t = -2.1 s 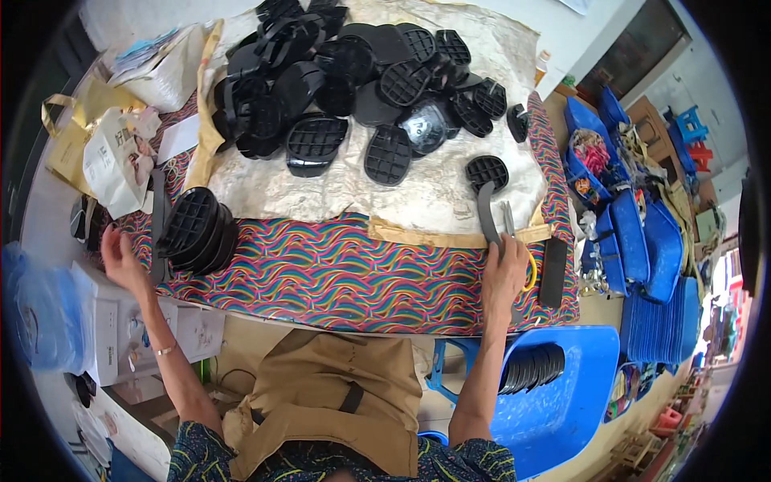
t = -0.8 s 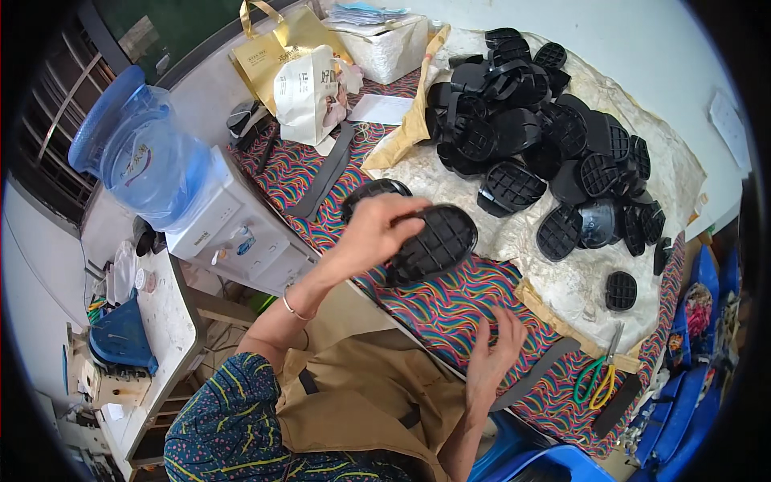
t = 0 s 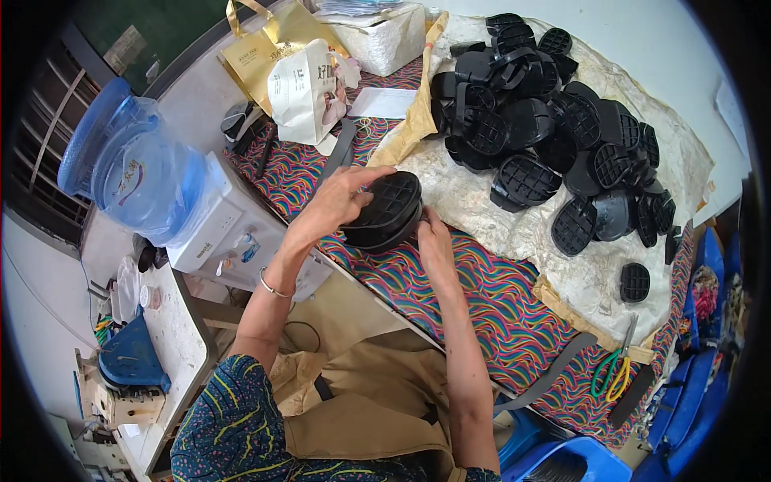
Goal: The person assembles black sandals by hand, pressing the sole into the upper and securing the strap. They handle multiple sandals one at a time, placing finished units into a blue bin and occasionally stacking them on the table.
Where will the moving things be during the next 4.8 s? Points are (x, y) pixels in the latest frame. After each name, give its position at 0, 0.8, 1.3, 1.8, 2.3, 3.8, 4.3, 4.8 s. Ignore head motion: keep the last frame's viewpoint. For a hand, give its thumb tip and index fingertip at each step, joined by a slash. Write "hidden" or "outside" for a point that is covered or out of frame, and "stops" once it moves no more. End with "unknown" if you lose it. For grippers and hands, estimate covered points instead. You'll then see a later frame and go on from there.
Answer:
stack of black wrapped heels: (385, 213) (456, 279) (486, 295) (491, 302) (494, 305) (491, 303) (496, 306) (501, 311)
left hand: (363, 203)/(385, 169) (422, 284)/(424, 238) (445, 285)/(470, 254) (467, 307)/(475, 259) (481, 308)/(488, 268) (490, 287)/(494, 265) (498, 281)/(504, 259) (516, 286)/(536, 267)
right hand: (420, 222)/(421, 209) (470, 276)/(503, 248) (467, 311)/(513, 269) (468, 312)/(512, 269) (488, 314)/(513, 275) (504, 312)/(514, 283) (528, 299)/(543, 276) (529, 301)/(538, 273)

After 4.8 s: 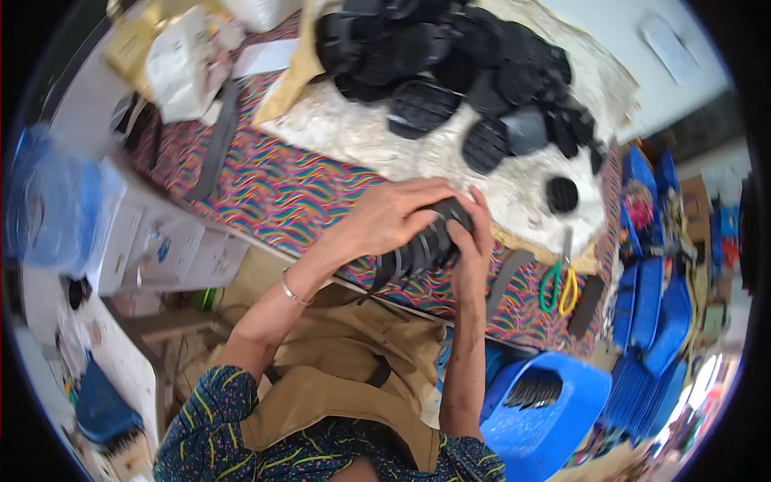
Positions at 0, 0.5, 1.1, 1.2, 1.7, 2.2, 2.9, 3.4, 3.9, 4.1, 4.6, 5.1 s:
stack of black wrapped heels: (424, 243) (393, 225) (404, 228) (402, 225) (416, 245) (595, 395) (556, 388) (549, 387) (551, 386) (552, 385) (548, 387) (553, 389)
left hand: (430, 213)/(448, 191) (420, 189)/(430, 179) (411, 180)/(421, 158) (417, 195)/(425, 166) (408, 200)/(422, 179) (414, 281)/(430, 265) stops
right hand: (449, 227)/(453, 197) (370, 262)/(446, 197) (399, 261)/(447, 190) (398, 261)/(445, 188) (407, 285)/(474, 226) (585, 396)/(618, 403) (552, 392)/(586, 392) (559, 387)/(572, 393) (560, 382)/(572, 384) (563, 381)/(573, 386) (563, 385)/(571, 387) (557, 389)/(568, 395)

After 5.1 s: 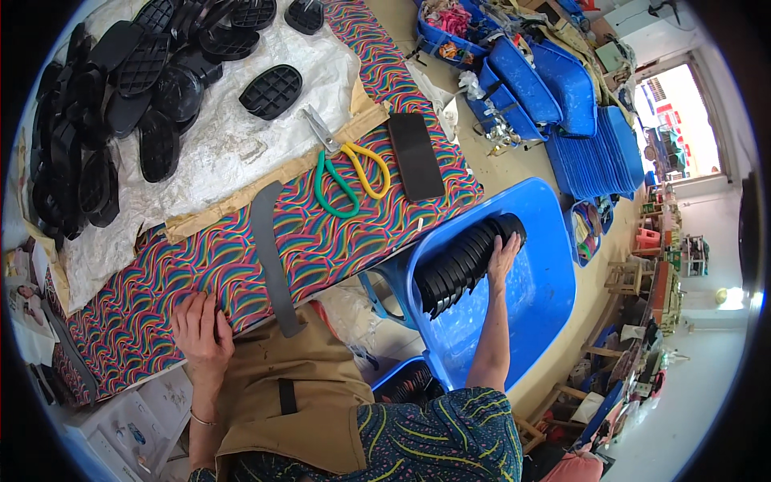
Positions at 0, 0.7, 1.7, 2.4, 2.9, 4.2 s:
dark grey strap: (270, 259) (270, 259) (270, 259) (270, 259) (254, 237) (231, 272)
stack of black wrapped heels: (496, 236) (498, 238) (478, 246) stops
blue plastic bin: (492, 286) (492, 286) (472, 303) (451, 330) (395, 366) (395, 366)
left hand: (217, 314)/(210, 295) (218, 312)/(212, 294) (218, 309)/(212, 295) (225, 310)/(215, 296) (216, 307)/(210, 298) (172, 276)/(170, 276)
right hand: (498, 237)/(516, 232) (493, 245)/(508, 236) (373, 324)/(382, 285) (359, 298)/(367, 287) (271, 258)/(281, 240) (238, 199)/(241, 203)

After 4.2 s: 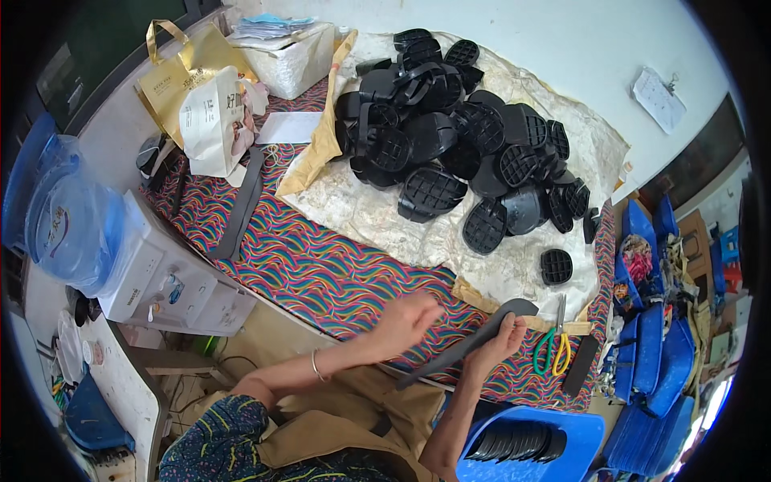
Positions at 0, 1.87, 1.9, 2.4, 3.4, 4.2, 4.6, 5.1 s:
dark grey strap: (467, 345) (465, 345) (465, 345) (464, 346) (454, 350) (457, 392) (464, 373) (447, 340)
black grid-patterned heel block: hidden (384, 219) (386, 224) (353, 233) (427, 315) (405, 345) (406, 341) (415, 346)
smooth black heel block: hidden (399, 211) (401, 212) (374, 224) stops
left hand: (442, 311)/(436, 308) (387, 238)/(383, 187) (387, 242)/(384, 189) (370, 239)/(363, 211) (433, 337)/(425, 297) (399, 341)/(404, 313) (406, 350)/(405, 309) (419, 341)/(426, 328)

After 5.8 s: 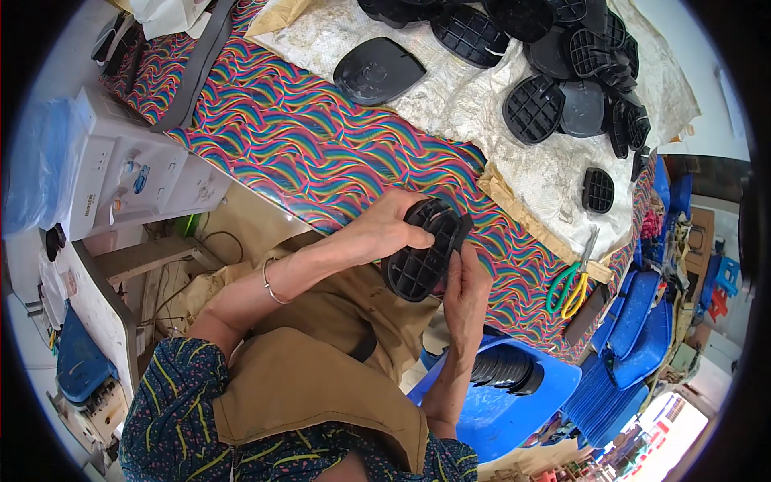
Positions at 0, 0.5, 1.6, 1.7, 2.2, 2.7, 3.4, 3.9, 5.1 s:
dark grey strap: (459, 241) (460, 264) (430, 259) (424, 256) (421, 250) (428, 294) (424, 286) (417, 279) (459, 274)
black grid-patterned heel block: (422, 249) (432, 240) (407, 241) (406, 240) (412, 243) (410, 255) (410, 248) (410, 245) (421, 282)
left hand: (431, 242)/(446, 226) (437, 228)/(451, 210) (414, 247)/(398, 226) (416, 254)/(399, 228) (398, 233)/(421, 181) (408, 264)/(424, 236) (401, 274)/(415, 236) (400, 273)/(416, 231) (428, 282)/(470, 265)
right hand: (457, 254)/(455, 231) (449, 290)/(436, 291) (445, 279)/(454, 252) (437, 279)/(448, 250) (439, 274)/(450, 248) (460, 287)/(434, 279) (432, 298)/(437, 294) (427, 277)/(426, 274) (485, 278)/(478, 280)

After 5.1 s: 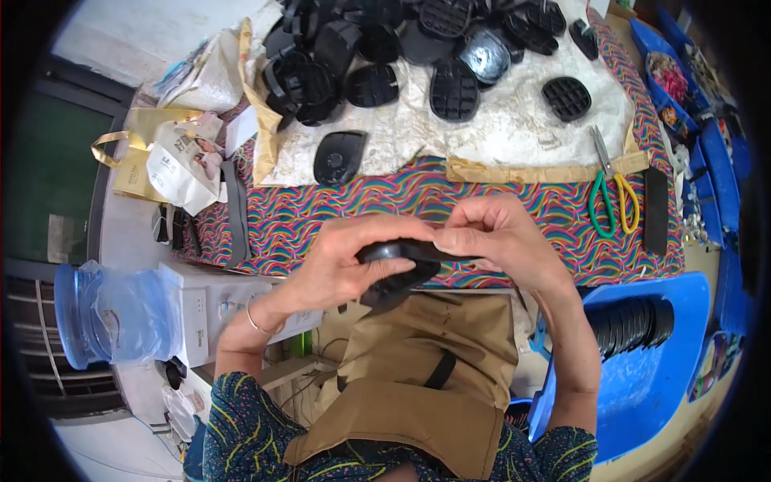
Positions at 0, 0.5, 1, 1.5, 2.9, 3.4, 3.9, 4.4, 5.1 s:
dark grey strap: (422, 249) (409, 273) (414, 273) (414, 232) (417, 217) (430, 230) (425, 238) (448, 226) (459, 215)
black grid-patterned heel block: (395, 270) (369, 312) (379, 306) (395, 288) (425, 266) (439, 280) (435, 288) (481, 258) (485, 253)
left hand: (407, 269)/(424, 238) (377, 297)/(366, 256) (383, 289)/(366, 251) (398, 263)/(375, 219) (415, 247)/(394, 213) (435, 259)/(419, 222) (442, 263)/(431, 220) (399, 229)/(449, 203) (436, 263)/(449, 219)
right hand: (438, 239)/(449, 247) (483, 287)/(482, 273) (474, 304)/(474, 292) (457, 288)/(459, 283) (467, 279)/(463, 249) (479, 254)/(479, 228) (470, 249)/(464, 229) (524, 230)/(509, 216) (537, 236)/(524, 207)

